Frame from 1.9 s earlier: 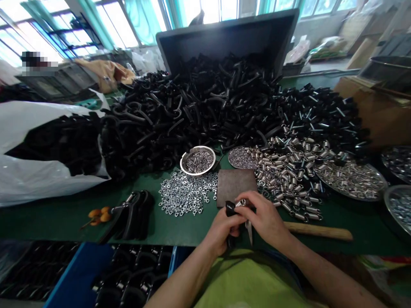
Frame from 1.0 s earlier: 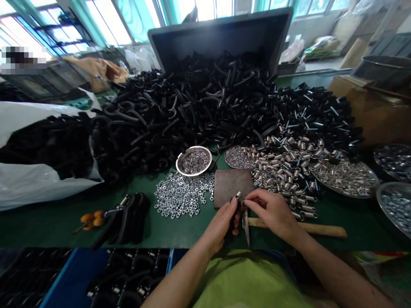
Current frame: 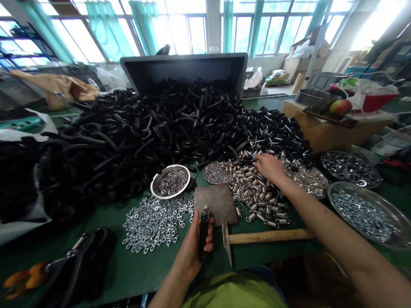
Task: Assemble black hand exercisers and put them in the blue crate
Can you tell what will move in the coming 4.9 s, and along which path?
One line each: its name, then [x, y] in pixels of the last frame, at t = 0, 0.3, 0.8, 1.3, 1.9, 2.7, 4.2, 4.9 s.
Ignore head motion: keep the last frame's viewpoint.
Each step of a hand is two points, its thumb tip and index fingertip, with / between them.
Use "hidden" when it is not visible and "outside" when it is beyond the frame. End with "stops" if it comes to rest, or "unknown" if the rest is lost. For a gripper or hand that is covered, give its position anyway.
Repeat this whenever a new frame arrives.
black exerciser handle with spring: [204, 231] [201, 233] [205, 234] [197, 231] [196, 217] [208, 215] stops
black-knobbed adjustment screw: hidden [252, 149] [209, 220] [206, 218] [204, 214] hidden hidden hidden
left hand: [198, 210]/[214, 221] [198, 211]/[206, 220] [201, 214]/[205, 220] [195, 214]/[198, 219] unknown
right hand: [255, 162]/[255, 161] [256, 161]/[256, 158] [212, 222]/[204, 221] [210, 215]/[204, 213] [205, 208]/[202, 208] [170, 186]/[169, 189] [216, 174]/[215, 173] [219, 171]/[218, 172]

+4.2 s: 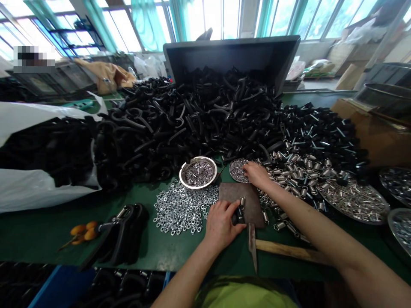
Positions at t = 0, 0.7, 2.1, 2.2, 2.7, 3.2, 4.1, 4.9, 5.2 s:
black exerciser handle with spring: [237, 214] [237, 212] [226, 218] [227, 215] [232, 215] [232, 212] [231, 209] [246, 219] [244, 213]
wooden-handled hammer: [299, 253] [299, 253] [299, 253] [299, 253] [299, 253] [304, 250] [297, 250] [310, 256] [310, 256]
left hand: [244, 227]/[240, 202] [246, 223]/[239, 201] [230, 203]/[234, 202] [235, 207]/[237, 202] [239, 227]/[235, 204] [239, 226]/[231, 206] [240, 222]/[229, 205] [181, 152]/[181, 148] [142, 121]/[135, 120]
right hand: [245, 172]/[243, 172] [248, 170]/[246, 170] [239, 207]/[238, 206] [239, 206]/[236, 203] [246, 210]/[240, 206] [283, 247]/[277, 238] [279, 241]/[271, 223] [245, 203]/[241, 202] [244, 204]/[239, 203]

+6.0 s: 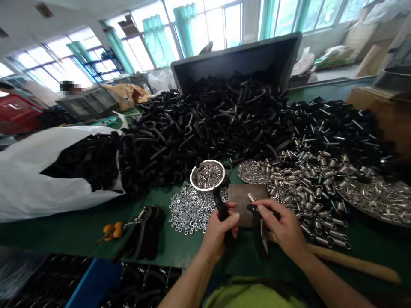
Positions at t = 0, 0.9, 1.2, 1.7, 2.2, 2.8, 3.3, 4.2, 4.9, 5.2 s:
black exerciser handle with spring: [258, 228] [250, 233] [250, 233] [251, 241] [248, 216] [248, 218] stops
black hooked exerciser handle: [220, 202] [228, 219] [228, 224] [232, 229] [231, 211] [232, 214] [232, 214] [233, 205] [236, 204] [234, 207]
wooden-handled hammer: [321, 254] [321, 254] [321, 254] [321, 254] [321, 254] [321, 254] [321, 254] [321, 254] [282, 203] [277, 206]
left hand: [236, 212]/[233, 203] [250, 231]/[232, 199] [247, 235]/[226, 196] [249, 246]/[233, 208] [227, 194]/[225, 186] [206, 177]/[206, 177] [206, 178]/[205, 181] [234, 204]/[238, 194] [239, 203]/[240, 204] [238, 211]/[238, 199]
right hand: [259, 207]/[252, 206] [253, 222]/[250, 220] [238, 217]/[238, 226] [238, 220]/[241, 221] [236, 191]/[240, 193] [207, 178]/[208, 174] [240, 183]/[238, 185] [258, 208]/[259, 205] [276, 201]/[266, 192] [270, 206]/[260, 195]

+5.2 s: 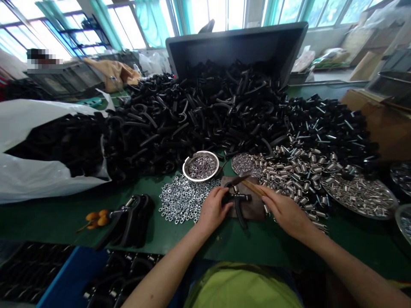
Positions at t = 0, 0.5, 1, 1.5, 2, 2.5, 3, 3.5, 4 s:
black exerciser handle with spring: [239, 210] [236, 201] [230, 202] [230, 200] [230, 200] [229, 203] [229, 203] [233, 202] [233, 202]
black hooked exerciser handle: [227, 198] [228, 194] [248, 201] [246, 206] stops
wooden-handled hammer: [270, 198] [309, 255] [309, 249] stops
left hand: [230, 202]/[231, 190] [229, 200]/[233, 192] [250, 216]/[247, 202] [242, 169]/[240, 168] [242, 165]/[243, 165] [234, 185]/[231, 185] [237, 192]/[236, 192] [241, 196]/[241, 196] [240, 195]/[241, 195]
right hand: [262, 198]/[253, 188] [294, 251]/[280, 233] [284, 217]/[274, 210] [252, 167]/[253, 168] [255, 168]/[250, 167] [247, 183]/[246, 184] stops

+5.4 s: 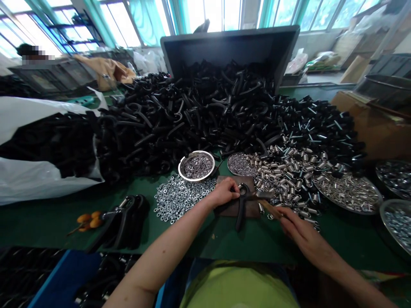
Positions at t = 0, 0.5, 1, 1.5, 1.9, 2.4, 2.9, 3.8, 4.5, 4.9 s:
black exerciser handle with spring: [226, 204] [225, 206] [229, 201] [228, 201] [229, 200] [197, 198] [108, 217] hidden hidden hidden
black hooked exerciser handle: [242, 205] [242, 208] [243, 206] [243, 207] [243, 206] [213, 201] [130, 218] hidden hidden hidden
wooden-handled hammer: [289, 222] [272, 200] [273, 206] [272, 208] [276, 197] [277, 225] [279, 237] [294, 238] stops
black exerciser handle: hidden hidden hidden hidden hidden hidden hidden [225, 145] [190, 188] [198, 209]
left hand: [238, 196]/[239, 193] [238, 196]/[237, 191] [238, 197]/[235, 190] [228, 209]/[228, 205] [227, 210]/[228, 207] [196, 204]/[193, 203] [114, 214]/[109, 211] [224, 146]/[225, 146] [193, 187]/[185, 183] [201, 212]/[203, 207]
right hand: [282, 217]/[272, 211] [270, 196]/[261, 182] [268, 203]/[260, 190] [269, 209]/[258, 191] [269, 199]/[260, 182] [278, 229]/[269, 212] [277, 243]/[269, 230] [290, 203]/[280, 199] [264, 209]/[266, 207] [268, 209]/[261, 207]

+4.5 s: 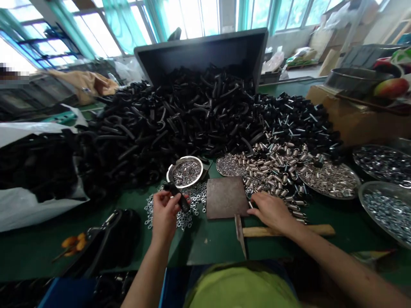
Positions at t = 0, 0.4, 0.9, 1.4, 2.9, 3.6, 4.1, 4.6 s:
black exerciser handle: [177, 196] [188, 216] [205, 217] [199, 214] [221, 245] [224, 230] [226, 231] [214, 223]
steel coil spring: [251, 205] [249, 202] [246, 209] [234, 216] [235, 222] [228, 203] [234, 215] [212, 201]
left hand: [179, 194]/[172, 191] [192, 218]/[194, 213] [201, 214]/[206, 211] [206, 213]/[209, 207] [237, 239]/[235, 235] [223, 203]/[234, 220] [229, 217]/[234, 229] [210, 200]/[219, 210]
right hand: [253, 206]/[255, 205] [257, 206]/[251, 205] [249, 205]/[245, 204] [230, 219]/[231, 214] [246, 201]/[243, 202] [229, 209]/[229, 212] [239, 196]/[237, 200] [266, 155]/[260, 154]

